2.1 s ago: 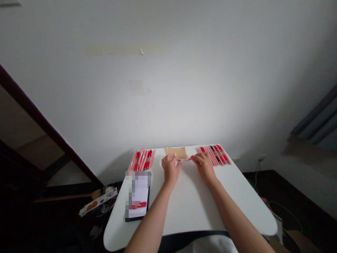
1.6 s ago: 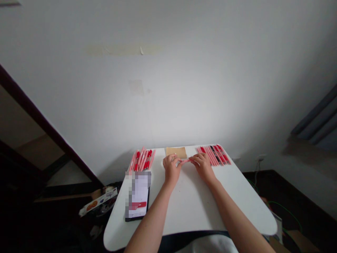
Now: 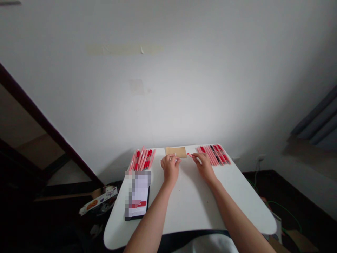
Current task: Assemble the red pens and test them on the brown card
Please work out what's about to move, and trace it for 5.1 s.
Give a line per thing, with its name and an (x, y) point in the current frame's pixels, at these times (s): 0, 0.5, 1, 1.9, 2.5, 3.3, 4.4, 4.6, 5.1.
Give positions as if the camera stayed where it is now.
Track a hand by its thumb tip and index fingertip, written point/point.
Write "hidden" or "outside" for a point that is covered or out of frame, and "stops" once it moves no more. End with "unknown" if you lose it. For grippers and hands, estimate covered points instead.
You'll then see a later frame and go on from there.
pink pen end section: (192, 157) (190, 162) (188, 164) stops
right hand: (194, 158)/(191, 156) (191, 161)/(189, 160) (190, 163)/(187, 162) (192, 166)/(187, 162) stops

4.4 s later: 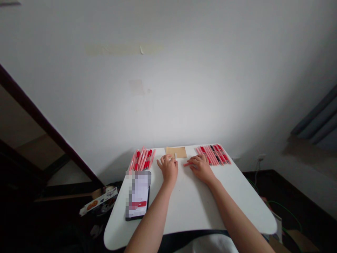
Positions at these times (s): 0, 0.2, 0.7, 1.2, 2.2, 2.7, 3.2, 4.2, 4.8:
white pen refill: (176, 156) (176, 156) (177, 156) (178, 157) (184, 162) stops
left hand: (176, 163)/(176, 163) (178, 163)/(178, 163) (177, 163)/(177, 163) (177, 164)/(178, 165) (185, 165)/(185, 165) (181, 162)/(181, 162) stops

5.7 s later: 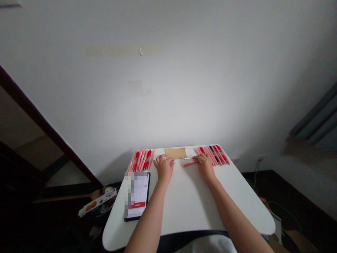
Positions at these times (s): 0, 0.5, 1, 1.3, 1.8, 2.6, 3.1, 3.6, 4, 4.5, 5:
pink pen barrel: hidden (176, 164) (172, 168) (173, 168) (174, 166) (174, 165) (174, 167) (173, 166) (169, 157) stops
left hand: (173, 163)/(174, 161) (177, 163)/(174, 164) (170, 164)/(173, 163) (172, 163)/(172, 163) (175, 162)/(172, 163) (175, 162)/(172, 163) (176, 167)/(172, 166) (177, 167)/(174, 169) (174, 159)/(174, 159) (172, 157)/(173, 157) (167, 158)/(169, 157)

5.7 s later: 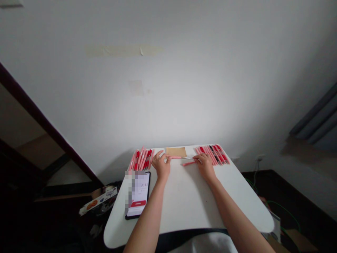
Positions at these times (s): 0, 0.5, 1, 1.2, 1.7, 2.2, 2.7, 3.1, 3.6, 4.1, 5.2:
pink pen barrel: (171, 157) (173, 157) (176, 158) (177, 160) (180, 160) (181, 160) (181, 161) (180, 160) (175, 159) stops
pink pen end section: (189, 164) (189, 164) (189, 164) (189, 164) (189, 164) (189, 164) (189, 164) (189, 164) (189, 164) (188, 163) (193, 156)
left hand: (170, 157)/(170, 158) (170, 157)/(170, 158) (173, 159)/(173, 159) (174, 160)/(174, 160) (178, 162)/(179, 162) (179, 162)/(179, 161) (181, 163)/(181, 163) (180, 163)/(180, 162) (174, 160)/(174, 159) stops
right hand: (196, 158)/(193, 159) (196, 158)/(193, 159) (195, 158)/(192, 159) (196, 158)/(192, 159) (193, 159)/(190, 160) (191, 160)/(190, 160) (191, 160)/(190, 160) (191, 160)/(189, 160) (193, 160)/(193, 155) (189, 163)/(187, 162) (196, 157)/(193, 156)

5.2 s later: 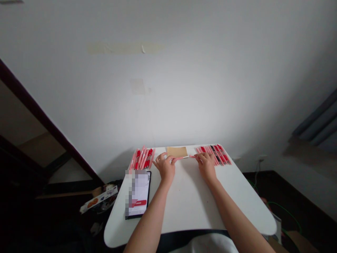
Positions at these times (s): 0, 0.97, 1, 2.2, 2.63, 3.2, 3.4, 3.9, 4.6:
right hand: (197, 157)/(194, 156) (194, 159)/(190, 158) stops

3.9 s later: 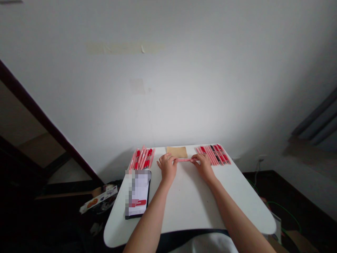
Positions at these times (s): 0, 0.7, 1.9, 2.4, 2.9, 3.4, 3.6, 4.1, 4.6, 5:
right hand: (191, 160)/(192, 160) (192, 160)/(192, 159) (191, 160)/(189, 159) (191, 160)/(190, 160) (189, 162)/(190, 160) (191, 160)/(189, 160) (191, 160)/(191, 157) (192, 159)/(191, 160) (192, 159)/(195, 157) (198, 155)/(194, 154)

